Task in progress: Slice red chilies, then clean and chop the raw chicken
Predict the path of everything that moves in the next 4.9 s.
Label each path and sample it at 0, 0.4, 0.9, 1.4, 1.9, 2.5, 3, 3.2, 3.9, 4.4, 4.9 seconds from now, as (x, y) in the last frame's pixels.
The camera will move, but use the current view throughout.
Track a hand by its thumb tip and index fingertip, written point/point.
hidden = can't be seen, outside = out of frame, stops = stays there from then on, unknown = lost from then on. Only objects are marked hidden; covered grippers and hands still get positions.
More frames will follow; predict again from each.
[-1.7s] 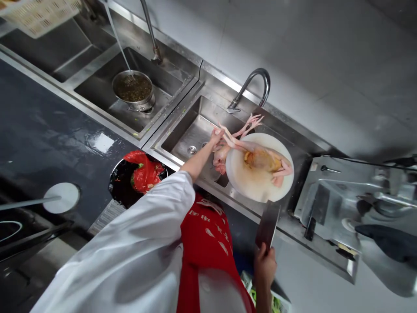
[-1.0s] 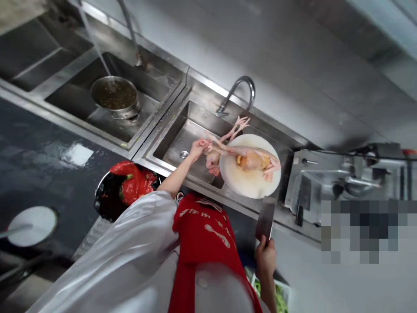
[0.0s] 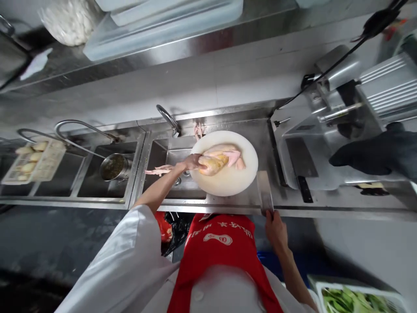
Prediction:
whole raw chicken: (213, 164) (221, 167) (218, 161) (219, 164) (221, 168) (223, 167) (224, 167) (224, 168) (217, 163) (215, 164) (213, 165)
steel-handled cleaver: (266, 195) (264, 172) (262, 173) (261, 174) (261, 175) (261, 176) (261, 174) (260, 174) (259, 174) (260, 173) (259, 171)
right hand: (268, 213)/(266, 215) (270, 188)/(272, 191) (270, 190)/(271, 191) (268, 190)/(268, 191) (268, 190)/(268, 191) (268, 190)/(268, 191) (267, 190)/(268, 191) (266, 189)/(267, 191) (262, 191)/(264, 190) (267, 189)/(271, 189) (268, 185)/(272, 186)

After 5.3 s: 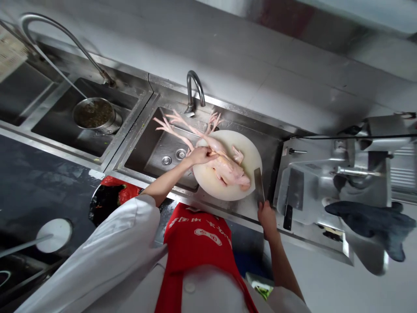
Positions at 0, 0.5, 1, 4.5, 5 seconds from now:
whole raw chicken: (225, 166) (214, 168) (212, 173) (220, 159) (222, 156)
steel-handled cleaver: (259, 188) (258, 187) (259, 188) hidden (228, 172)
left hand: (217, 156)/(208, 159) (205, 169)/(197, 171) (209, 155)/(198, 155) (226, 156)/(227, 143) (226, 153)/(227, 142)

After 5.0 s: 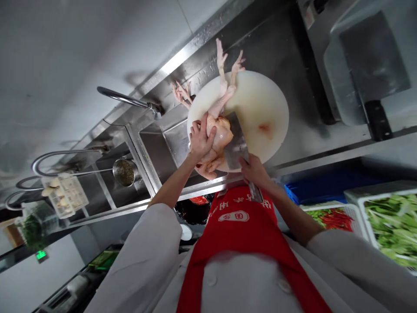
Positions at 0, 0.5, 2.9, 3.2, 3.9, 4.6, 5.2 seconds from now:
whole raw chicken: (215, 136) (212, 140) (206, 128) (210, 130) (214, 133) (213, 131) (209, 127)
steel-handled cleaver: (237, 145) (233, 154) hidden (215, 154) (261, 132) (255, 124) (238, 130)
left hand: (215, 130)/(208, 115) (212, 138)/(203, 124) (188, 128)/(191, 126) (209, 111)/(207, 104) (213, 128)/(205, 113) (211, 129)/(199, 116) (201, 140)/(197, 130)

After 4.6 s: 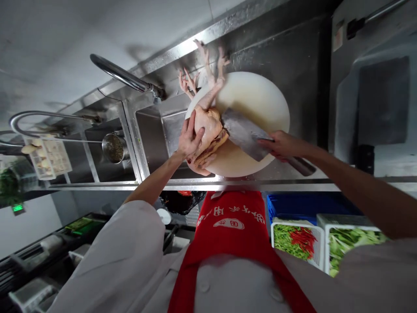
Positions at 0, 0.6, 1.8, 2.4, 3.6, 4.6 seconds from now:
steel-handled cleaver: (250, 136) (232, 137) (227, 156) (220, 155) (214, 159) (209, 161)
left hand: (204, 131)/(196, 112) (193, 138)/(191, 125) (193, 136)/(196, 130) (192, 135)/(197, 130) (196, 131)/(200, 124) unknown
right hand: (254, 142)/(262, 145) (238, 145)/(245, 149) (222, 156)/(229, 161) (215, 157)/(224, 162) (211, 161)/(216, 164) (206, 167)/(210, 172)

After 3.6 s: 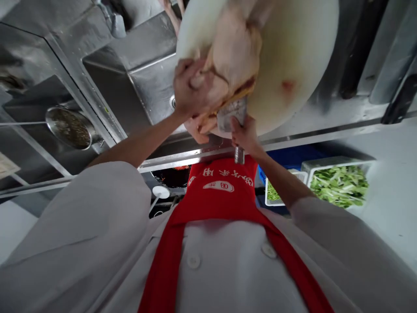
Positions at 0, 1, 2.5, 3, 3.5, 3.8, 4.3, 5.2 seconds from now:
whole raw chicken: (233, 59) hidden (243, 70) (227, 58) (261, 66) (287, 72) (285, 70) (259, 73)
steel-handled cleaver: (233, 116) (225, 122) (226, 134) (230, 130) (301, 135) (289, 126) (279, 129) (276, 75)
right hand: (231, 119)/(234, 124) (222, 129)/(226, 136) (229, 149)/(228, 150) (236, 152)/(232, 149) (301, 153)/(296, 157) (293, 154)/(286, 153) (285, 156)/(278, 155) (268, 131)/(269, 117)

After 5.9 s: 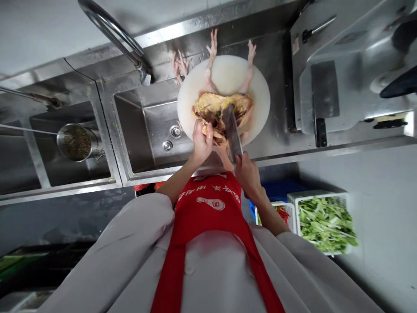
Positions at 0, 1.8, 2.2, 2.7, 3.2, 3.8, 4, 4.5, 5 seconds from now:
whole raw chicken: (220, 113) hidden (235, 114) (222, 122) (224, 128) (223, 126) (224, 123) (225, 126) (225, 127)
steel-handled cleaver: (233, 133) (254, 134) (208, 112) (250, 157) (232, 149) (245, 157) (230, 144) (235, 155) (229, 154)
right hand: (237, 154)/(238, 152) (256, 157)/(256, 158) (229, 128)/(229, 128) (270, 169)/(272, 169) (251, 166)/(252, 161) (263, 170)/(264, 167) (253, 162)/(254, 158) (252, 168)/(254, 164) (249, 167)/(252, 162)

